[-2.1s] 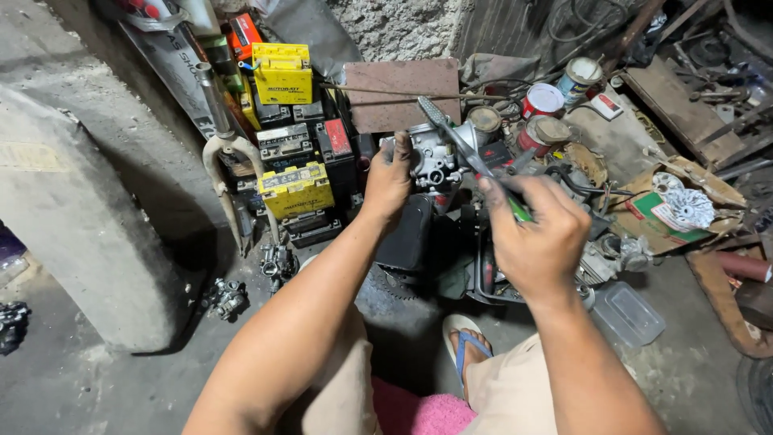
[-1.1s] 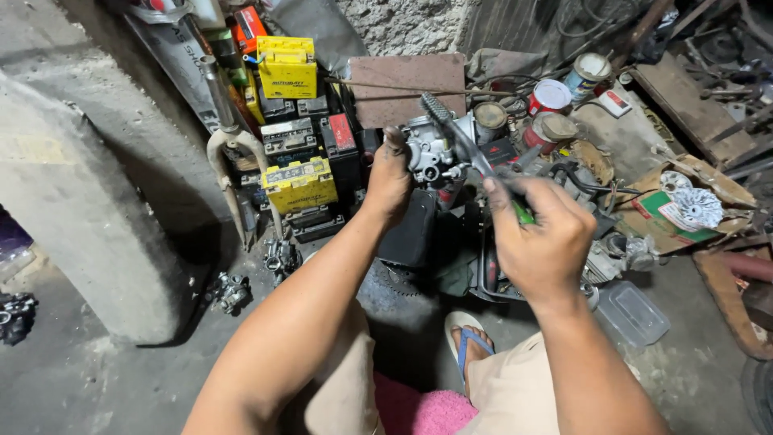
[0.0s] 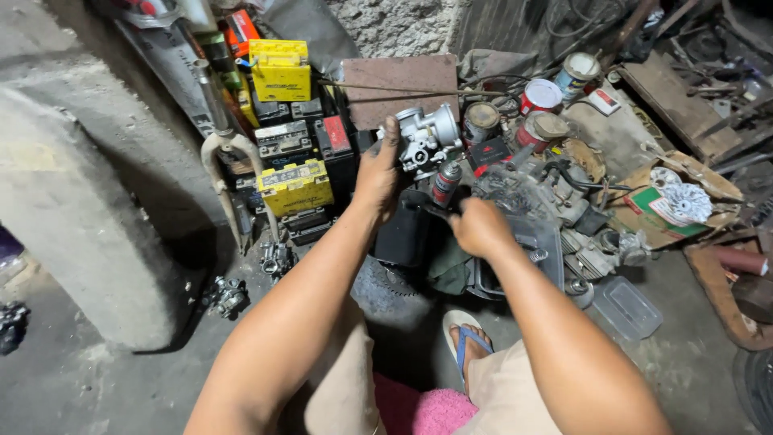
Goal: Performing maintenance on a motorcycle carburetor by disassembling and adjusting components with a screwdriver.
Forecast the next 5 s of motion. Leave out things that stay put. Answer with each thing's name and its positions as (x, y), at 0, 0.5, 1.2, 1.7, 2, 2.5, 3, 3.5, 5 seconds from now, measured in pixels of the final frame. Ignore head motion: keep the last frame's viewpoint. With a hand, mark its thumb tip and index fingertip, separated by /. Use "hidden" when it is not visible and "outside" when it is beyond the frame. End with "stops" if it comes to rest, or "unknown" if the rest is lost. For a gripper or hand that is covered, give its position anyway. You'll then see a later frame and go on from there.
silver metal carburetor: (422, 139) (415, 135) (432, 139) (431, 146) (430, 151) (422, 144) (431, 152) (425, 149) (435, 138)
toothbrush with green and dark handle: (440, 211) (458, 191) (466, 163) (467, 165) (463, 155) (460, 159) (456, 163) (457, 165) (502, 104)
left hand: (396, 115)/(403, 135) (396, 123)/(389, 133) (437, 144)/(409, 139) (428, 127)/(413, 142) (407, 126)/(414, 136) (384, 109)/(416, 143) (419, 124)/(427, 150) (376, 101)/(414, 159) (447, 158)/(408, 110)
right hand: (455, 219)/(463, 217) (471, 194)/(478, 191) (490, 170)/(489, 176) (485, 181)/(487, 175) (485, 170)/(487, 173) (474, 174)/(490, 181) (469, 179)/(482, 179) (475, 182)/(484, 187) (482, 139)/(480, 144)

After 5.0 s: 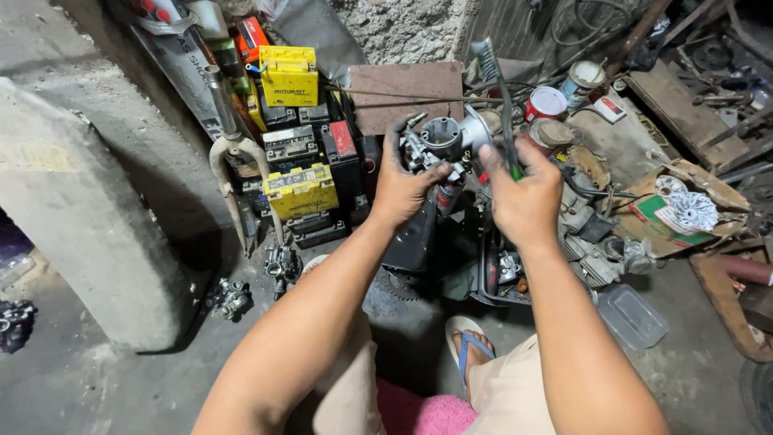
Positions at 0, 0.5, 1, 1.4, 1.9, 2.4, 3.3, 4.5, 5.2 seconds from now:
silver metal carburetor: (440, 144) (458, 168) (443, 170) (424, 156) (401, 147) (386, 143) (403, 143) stops
toothbrush with green and dark handle: (506, 111) (507, 106) (508, 107) (477, 205) (449, 227) (457, 208) (473, 161) (474, 158) (488, 151)
left hand: (451, 164)/(413, 117) (438, 163)/(429, 137) (449, 183)/(442, 158) (437, 167)/(425, 147) (397, 153)/(399, 153) (367, 131)/(393, 139) (397, 128)/(414, 140) (397, 126)/(412, 138) (404, 128)/(412, 142)
right hand: (486, 146)/(484, 150) (493, 143)/(490, 148) (491, 131)/(487, 125) (477, 218)/(480, 213) (456, 240)/(468, 235) (464, 211)/(467, 206) (496, 166)/(507, 184) (490, 176)/(495, 190) (502, 167)/(520, 176)

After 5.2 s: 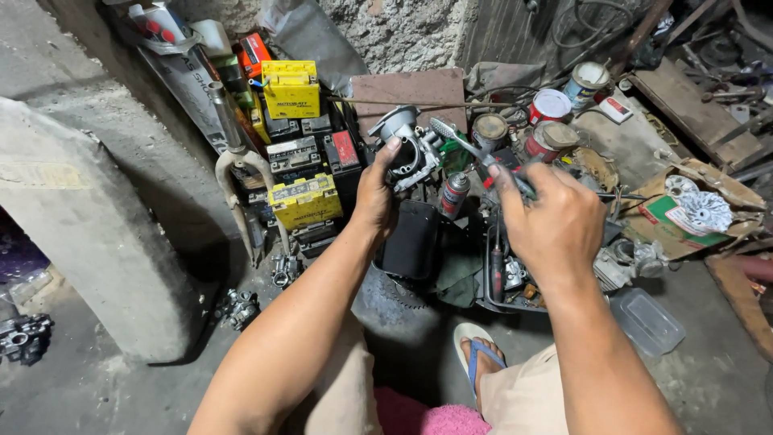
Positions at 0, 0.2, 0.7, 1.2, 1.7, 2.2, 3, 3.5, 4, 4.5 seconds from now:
toothbrush with green and dark handle: (484, 157) (480, 168) (484, 173) (489, 169) (491, 163) (505, 154) (493, 162) (481, 172) (489, 167) (496, 159)
left hand: (401, 137)/(410, 150) (403, 135)/(411, 148) (403, 139)/(410, 147) (402, 143)/(403, 156) (405, 145)/(400, 162) (410, 146)/(403, 162) (395, 139)/(415, 150) (399, 134)/(421, 155) (410, 140)/(409, 153) (393, 149)/(378, 142)
right hand: (499, 173)/(518, 182) (501, 175)/(511, 189) (510, 174)/(521, 197) (514, 174)/(526, 186) (513, 170)/(527, 182) (523, 170)/(533, 182) (510, 170)/(522, 182) (501, 183)/(518, 191) (520, 176)/(523, 203) (523, 174)/(532, 187)

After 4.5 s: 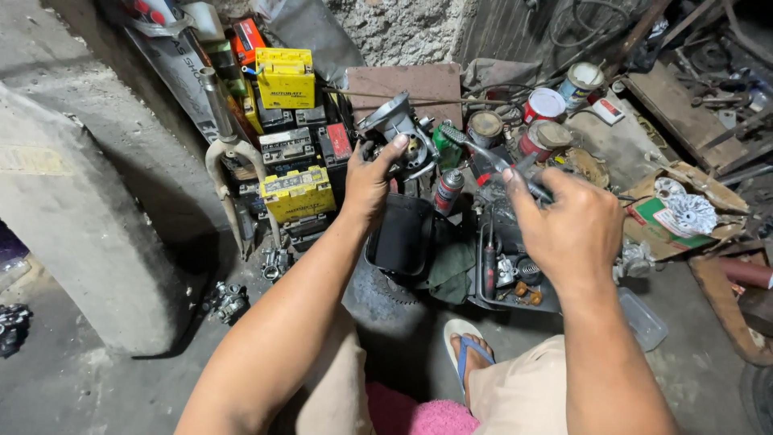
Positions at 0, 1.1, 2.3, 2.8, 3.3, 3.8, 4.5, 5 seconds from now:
silver metal carburetor: (399, 137) (383, 127) (429, 175) (397, 177) (400, 202) (373, 202) (368, 191) (372, 196)
toothbrush with green and dark handle: (496, 161) (470, 178) (506, 183) (485, 200) (439, 250) (447, 252) (445, 249) (452, 245)
left hand: (392, 146)/(377, 139) (406, 151)/(358, 123) (435, 217)/(410, 147) (420, 204)/(367, 160) (417, 231)/(377, 166) (397, 230)/(355, 181) (391, 209)/(350, 180) (398, 219)/(351, 184)
right hand: (522, 176)/(531, 189) (491, 193)/(494, 214) (530, 197)/(537, 197) (492, 212)/(500, 217) (441, 259)/(453, 256) (463, 261)/(462, 241) (456, 260)/(465, 254) (468, 251)/(471, 247)

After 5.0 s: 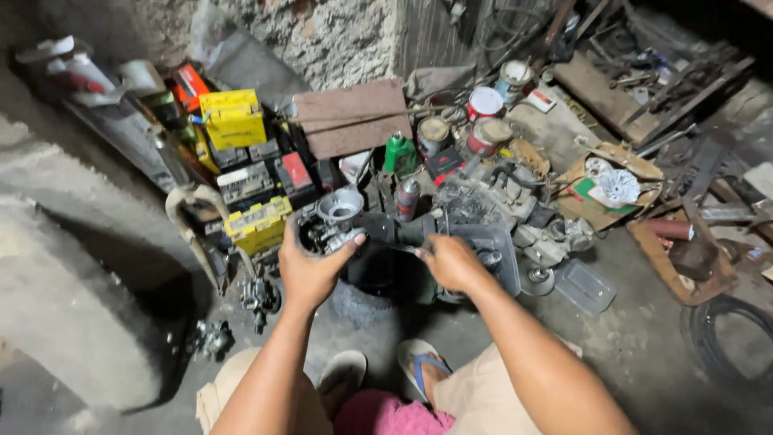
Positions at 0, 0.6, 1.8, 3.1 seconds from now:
toothbrush with green and dark handle: (412, 249) (422, 232) (419, 234) (423, 206)
left hand: (356, 239)/(309, 213) (356, 230)/(316, 214) (342, 222)/(310, 219) (325, 204)/(323, 203)
right hand: (426, 253)/(429, 247) (438, 238)/(442, 220) (421, 245)/(429, 239) (428, 217)/(434, 221)

